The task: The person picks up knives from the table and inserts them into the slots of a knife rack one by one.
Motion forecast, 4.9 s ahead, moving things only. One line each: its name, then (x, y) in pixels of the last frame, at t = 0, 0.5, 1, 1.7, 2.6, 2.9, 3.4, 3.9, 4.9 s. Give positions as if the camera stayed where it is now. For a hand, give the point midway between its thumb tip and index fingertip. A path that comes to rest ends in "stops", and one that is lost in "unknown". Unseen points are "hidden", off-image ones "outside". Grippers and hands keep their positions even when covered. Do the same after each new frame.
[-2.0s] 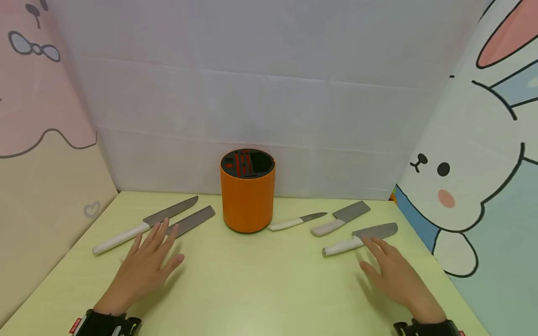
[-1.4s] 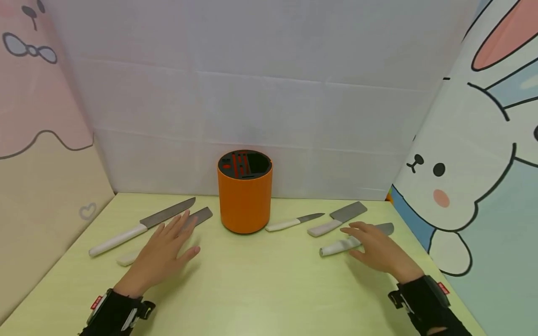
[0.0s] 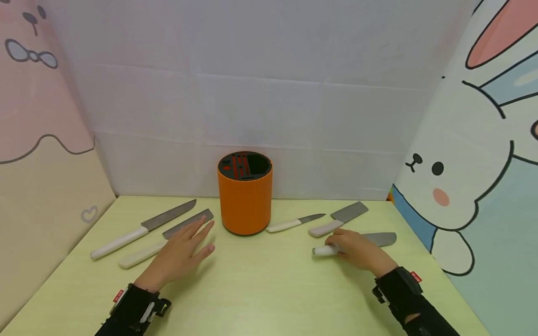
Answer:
white-handled knife with rounded blade tip: (355, 245) (343, 243) (326, 236) (315, 221) (288, 219) (282, 224) (281, 224) stops
left hand: (212, 235) (212, 234) (213, 234) (226, 227) (237, 218) (240, 215) (245, 212) (261, 194) (290, 178)
right hand: (329, 250) (319, 245) (314, 232) (301, 213) (285, 201) (280, 201) (278, 203) (275, 204) (275, 199)

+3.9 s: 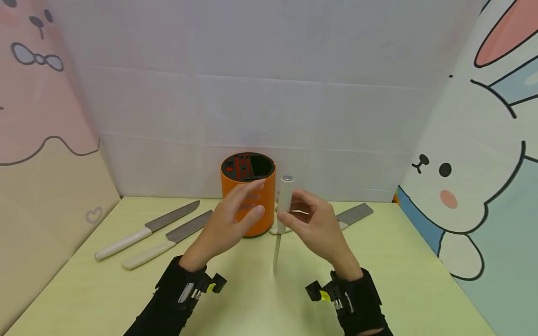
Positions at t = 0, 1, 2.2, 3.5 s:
white-handled knife with rounded blade tip: (282, 227) (280, 225) (280, 224) (278, 170)
left hand: (264, 196) (293, 181) (288, 180) (285, 113)
right hand: (278, 206) (278, 202) (277, 202) (301, 193)

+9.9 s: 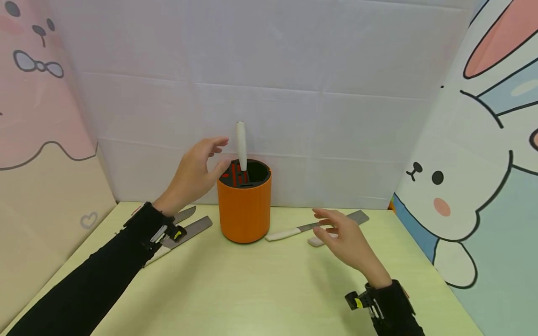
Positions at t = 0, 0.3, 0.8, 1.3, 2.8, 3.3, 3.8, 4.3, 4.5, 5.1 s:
left hand: (228, 151) (229, 184) (222, 221) (229, 238) (231, 242) stops
right hand: (313, 220) (320, 223) (329, 230) (331, 235) (328, 238) (327, 239) (324, 238) (323, 240) (323, 241) (321, 243)

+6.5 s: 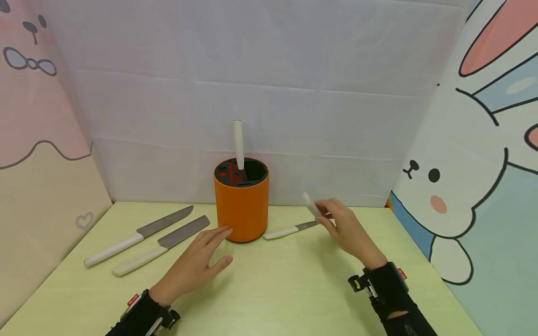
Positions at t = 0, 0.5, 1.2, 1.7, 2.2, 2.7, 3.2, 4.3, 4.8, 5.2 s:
small white-handled cleaver: (322, 219) (315, 217) (295, 215) (287, 219) (286, 220) (284, 221) stops
left hand: (230, 244) (232, 243) (231, 243) (231, 243) (232, 243) (241, 234) (262, 205) (290, 186) (293, 191) (293, 191)
right hand: (314, 213) (311, 207) (295, 201) (287, 204) (286, 206) stops

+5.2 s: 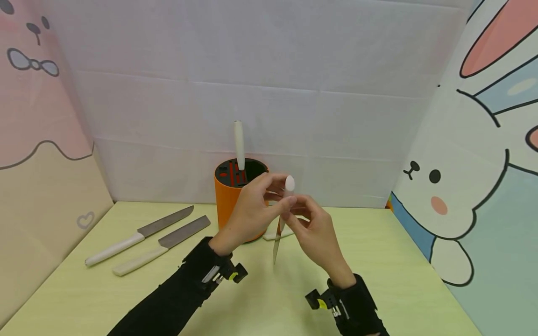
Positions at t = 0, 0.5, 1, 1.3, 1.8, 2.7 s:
small white-handled cleaver: (282, 222) (282, 222) (283, 220) (284, 214) (276, 193) (253, 134)
left hand: (293, 191) (292, 192) (293, 189) (292, 183) (283, 158) (255, 91)
right hand: (282, 209) (282, 209) (283, 207) (284, 206) (291, 210) (308, 227)

